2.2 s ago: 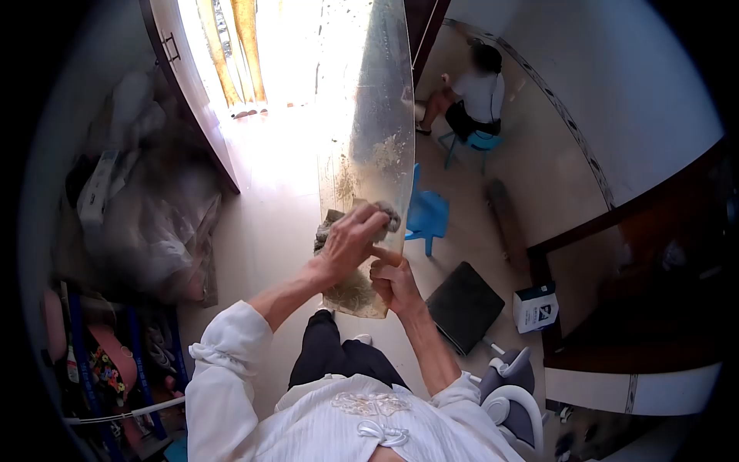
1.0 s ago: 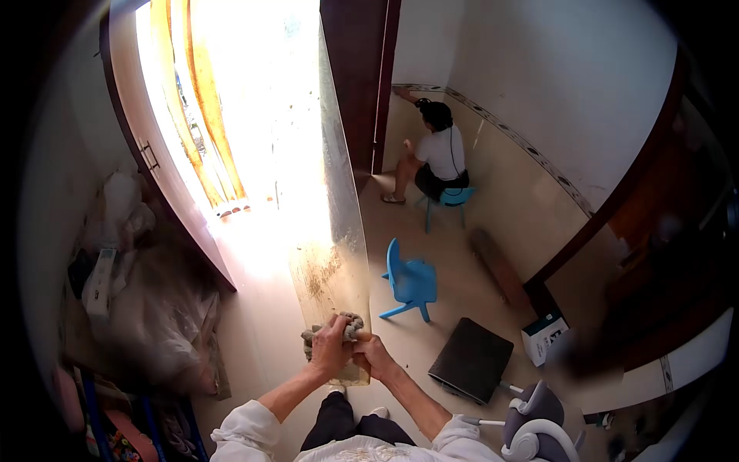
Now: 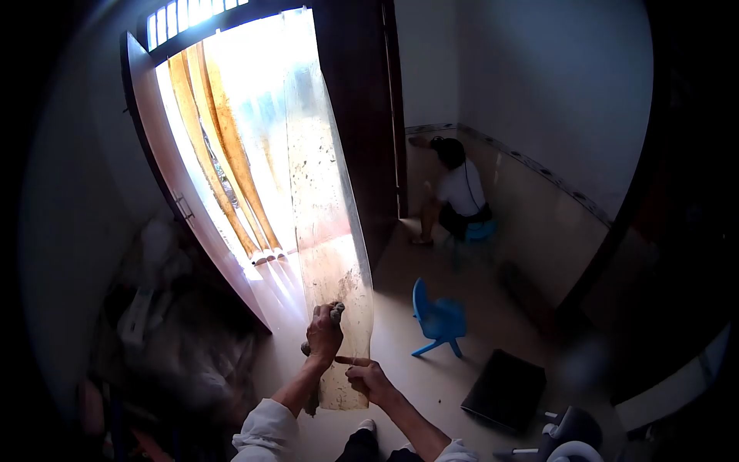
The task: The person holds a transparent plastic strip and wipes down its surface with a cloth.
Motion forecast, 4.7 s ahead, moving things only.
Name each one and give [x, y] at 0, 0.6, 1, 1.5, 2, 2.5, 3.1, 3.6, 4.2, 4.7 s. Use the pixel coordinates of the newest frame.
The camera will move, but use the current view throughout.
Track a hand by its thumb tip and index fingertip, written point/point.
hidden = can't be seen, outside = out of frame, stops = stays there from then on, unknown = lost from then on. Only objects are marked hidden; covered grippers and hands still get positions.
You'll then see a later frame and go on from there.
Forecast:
transparent plastic curtain strip: [321, 214] [283, 229] [245, 250] [251, 239] [235, 248] [219, 227] [217, 193] [235, 215] [251, 213] [256, 221]
gray-green cleaning cloth: [328, 321] [270, 350] [233, 325] [235, 346] [217, 330] [201, 342] [209, 343] [247, 349] [257, 340] [262, 313]
left hand: [333, 318]/[333, 308] [272, 353]/[272, 346] [237, 321]/[238, 316] [239, 351]/[237, 343] [219, 329]/[219, 322] [204, 342]/[203, 339] [240, 368]/[239, 356] [266, 359]/[261, 348] [263, 340]/[257, 340] [267, 311]/[264, 315]
right hand: [348, 375]/[337, 360] [275, 375]/[271, 360] [236, 374]/[233, 360] [246, 367]/[243, 355] [221, 369]/[220, 359] [221, 369]/[218, 360] [257, 357]/[255, 351] [262, 365]/[265, 364] [260, 361]/[258, 358] [250, 359]/[247, 351]

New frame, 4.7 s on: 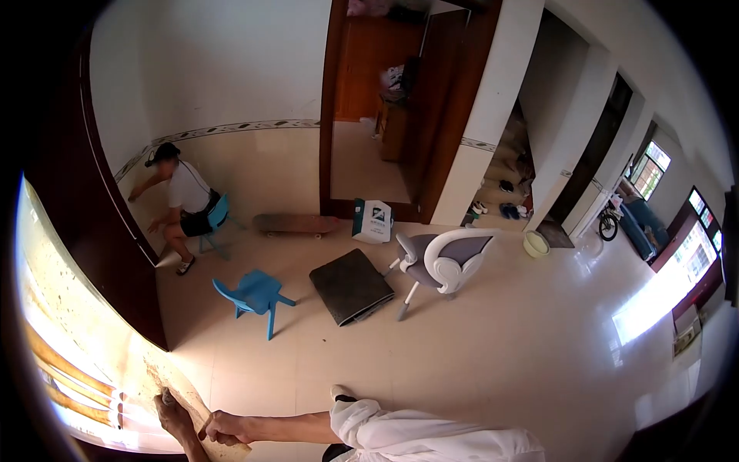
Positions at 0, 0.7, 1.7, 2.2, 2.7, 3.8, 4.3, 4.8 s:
transparent plastic curtain strip: [87, 318] [134, 384] [131, 394] [137, 396] [148, 394] [157, 397] [152, 384] [153, 383]
gray-green cleaning cloth: [167, 398] [204, 453] [188, 451] outside [235, 461] outside [193, 440] outside
left hand: [167, 391]/[170, 399] [207, 425]/[196, 419] [175, 435]/[168, 428] [173, 447]/[175, 448] [221, 448]/[216, 438] [204, 447]/[204, 439] [194, 432]/[193, 421] outside
right hand: [212, 436]/[203, 437] [225, 431]/[214, 432] [220, 438]/[205, 435] [213, 430]/[212, 436] [226, 430]/[240, 432] [229, 440]/[240, 439] [239, 432]/[253, 430] [230, 436]/[226, 432]

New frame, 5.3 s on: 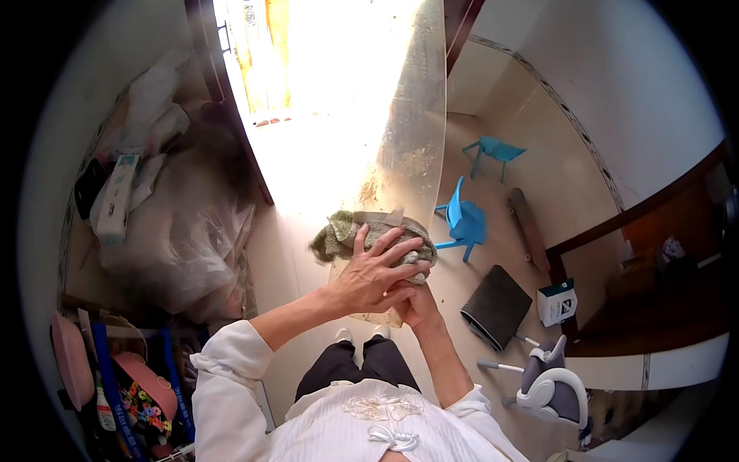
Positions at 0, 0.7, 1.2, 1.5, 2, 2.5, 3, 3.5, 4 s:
transparent plastic curtain strip: [402, 156] [419, 173] [405, 171] [410, 178] [397, 181] [394, 175] [397, 173] [400, 168] [380, 164]
gray-green cleaning cloth: [372, 237] [369, 219] [393, 268] [391, 257] [378, 255] [378, 240] [372, 251] [355, 244] [334, 261]
left hand: [414, 288]/[422, 268] [397, 199]/[395, 195] [396, 234]/[406, 235] [394, 230]/[409, 233] [384, 227]/[393, 227] [374, 207]/[388, 217] [373, 215]/[389, 221] [350, 207]/[367, 215] [344, 268]/[352, 256]
right hand: [404, 262]/[395, 249] [393, 291]/[380, 264] [410, 264]/[399, 284] [390, 281]/[399, 303] [393, 285]/[402, 306] [379, 290]/[388, 306] [388, 288]/[398, 304] [390, 280]/[399, 293] [382, 272]/[394, 283]

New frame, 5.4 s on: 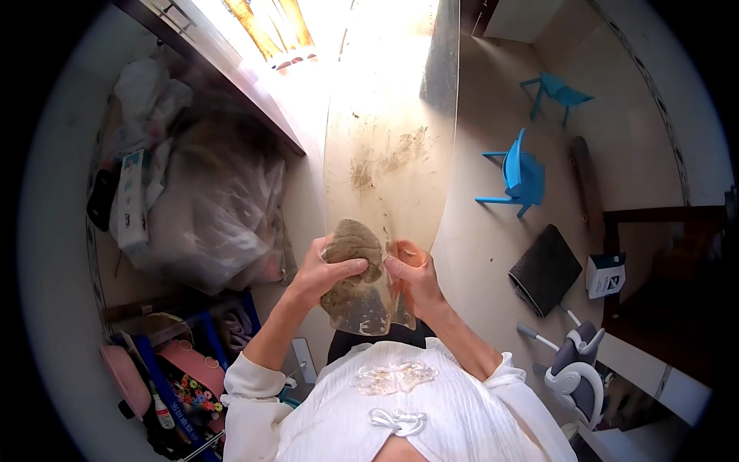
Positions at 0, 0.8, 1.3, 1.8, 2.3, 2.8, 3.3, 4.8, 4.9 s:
transparent plastic curtain strip: [390, 144] [381, 163] [390, 165] [405, 180] [411, 179] [411, 196] [418, 215] [419, 238] [418, 240]
gray-green cleaning cloth: [353, 268] [348, 217] [353, 240] [377, 277] [386, 281] [378, 271] [387, 316] [388, 275] [389, 286]
left hand: [368, 264]/[367, 245] [348, 236]/[357, 218] [357, 247]/[360, 235] [374, 287]/[381, 277] [379, 293]/[387, 282] [375, 276]/[384, 262] [383, 319]/[396, 311] [386, 309]/[381, 267] [384, 318]/[383, 275]
right hand: [385, 258]/[385, 248] [365, 279]/[362, 256] [377, 273]/[374, 254] [389, 283]/[387, 263] [398, 293]/[391, 264] [393, 309]/[385, 281] [405, 320]/[400, 300] [397, 343]/[391, 312] [393, 344]/[388, 313]

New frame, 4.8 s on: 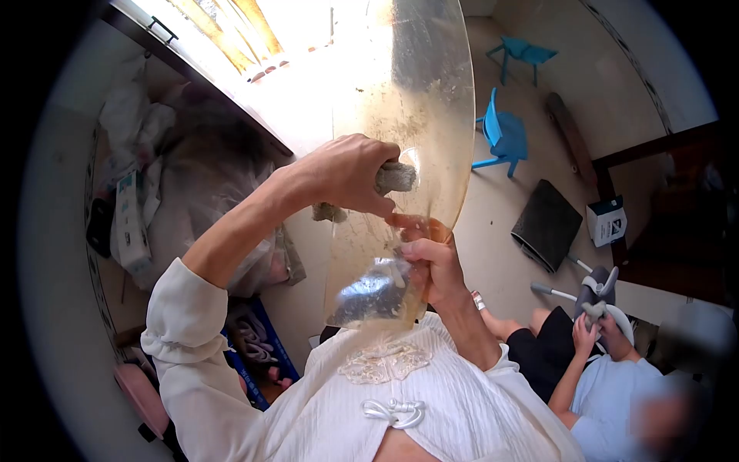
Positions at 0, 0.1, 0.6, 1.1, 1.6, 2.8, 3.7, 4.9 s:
transparent plastic curtain strip: [404, 139] [404, 140] [399, 135] [406, 133] [415, 146] [387, 166] [385, 161] [412, 161]
gray-green cleaning cloth: [383, 180] [386, 189] [380, 182] [398, 183] [406, 241] [377, 241] [363, 232] [397, 283]
left hand: [387, 213]/[375, 177] [387, 222]/[378, 182] [386, 210]/[373, 177] [389, 203]/[391, 186] [394, 248]/[413, 237] [378, 273]/[371, 225] [360, 254]/[365, 215] [385, 288]/[399, 278]
right hand: [405, 250]/[394, 222] [402, 252]/[391, 224] [399, 255]/[384, 226] [416, 250]/[399, 222] [431, 269]/[408, 236] [405, 283]/[384, 272] [391, 270]/[372, 260] [426, 272]/[410, 258]

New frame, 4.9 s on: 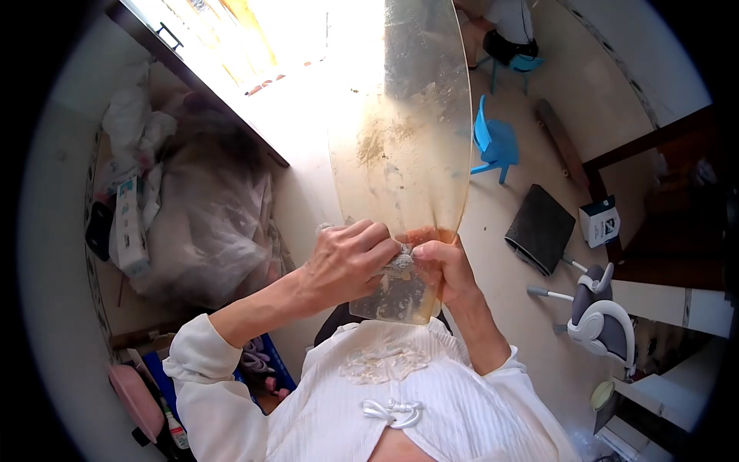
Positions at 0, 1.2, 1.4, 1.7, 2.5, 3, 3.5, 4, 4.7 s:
transparent plastic curtain strip: [401, 144] [371, 155] [363, 154] [356, 152] [359, 152] [373, 152] [381, 160] [393, 157] [390, 153]
gray-green cleaning cloth: [390, 258] [340, 239] [334, 236] [322, 231] [335, 207] [327, 199] [343, 195] [362, 192] [360, 188]
left hand: [380, 264]/[392, 251] [348, 253]/[332, 232] [342, 252]/[326, 232] [332, 249]/[320, 229] [337, 207]/[340, 202] [342, 187]/[331, 180] [355, 213]/[347, 192] [367, 211]/[358, 189] [363, 206]/[357, 184]
right hand: [418, 247]/[402, 236] [386, 258]/[367, 247] [378, 255]/[360, 245] [370, 260]/[352, 247] [369, 272]/[354, 225] [386, 270]/[368, 220] [388, 279]/[369, 229] [400, 273]/[380, 226] [396, 269]/[375, 222]

